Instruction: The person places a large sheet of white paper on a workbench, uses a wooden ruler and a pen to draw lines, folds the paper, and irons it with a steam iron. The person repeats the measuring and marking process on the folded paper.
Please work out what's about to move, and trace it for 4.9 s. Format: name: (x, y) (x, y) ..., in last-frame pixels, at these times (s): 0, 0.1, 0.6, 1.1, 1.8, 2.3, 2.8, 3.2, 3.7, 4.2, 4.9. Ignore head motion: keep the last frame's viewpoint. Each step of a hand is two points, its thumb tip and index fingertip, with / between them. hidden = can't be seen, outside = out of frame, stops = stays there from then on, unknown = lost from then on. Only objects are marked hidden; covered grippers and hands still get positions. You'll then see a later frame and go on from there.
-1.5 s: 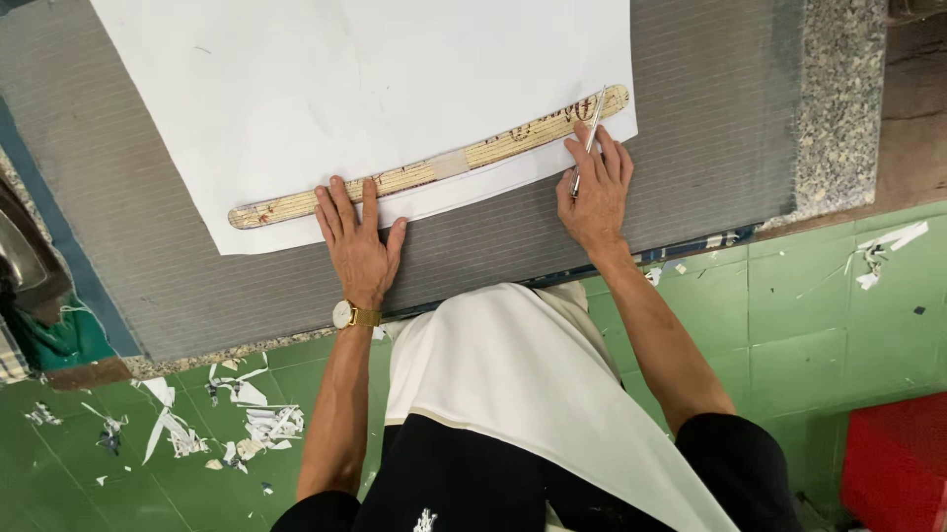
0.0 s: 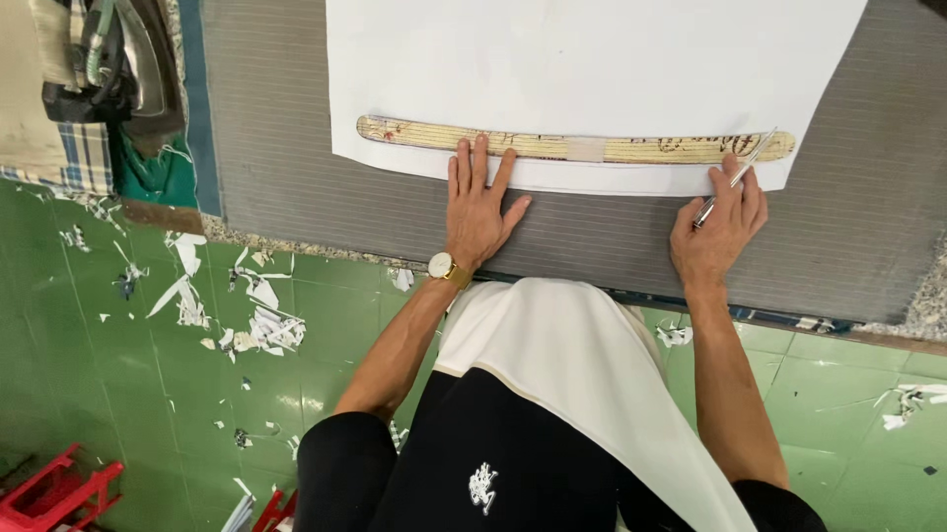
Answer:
silver pen: (734, 179) (735, 179) (736, 181) (738, 180) (739, 175) (741, 163) (734, 159) (731, 158) (732, 157) (849, 124) (729, 117)
left hand: (532, 198)/(513, 150) (533, 199)/(514, 151) (532, 199)/(515, 151) (530, 198)/(515, 151) (529, 197)/(515, 150) (530, 197)/(518, 151) (669, 207)/(674, 161) (683, 209)/(691, 161) (691, 206)/(701, 157) (693, 190)/(718, 151) (694, 194)/(698, 165)
right hand: (699, 201)/(710, 173) (699, 201)/(710, 172) (700, 200)/(713, 173) (699, 201)/(714, 173) (702, 199)/(718, 171) (704, 197)/(716, 167) (714, 200)/(712, 168) (710, 199)/(712, 165) (710, 196)/(716, 162) (851, 124)/(831, 110) (725, 110)/(714, 131)

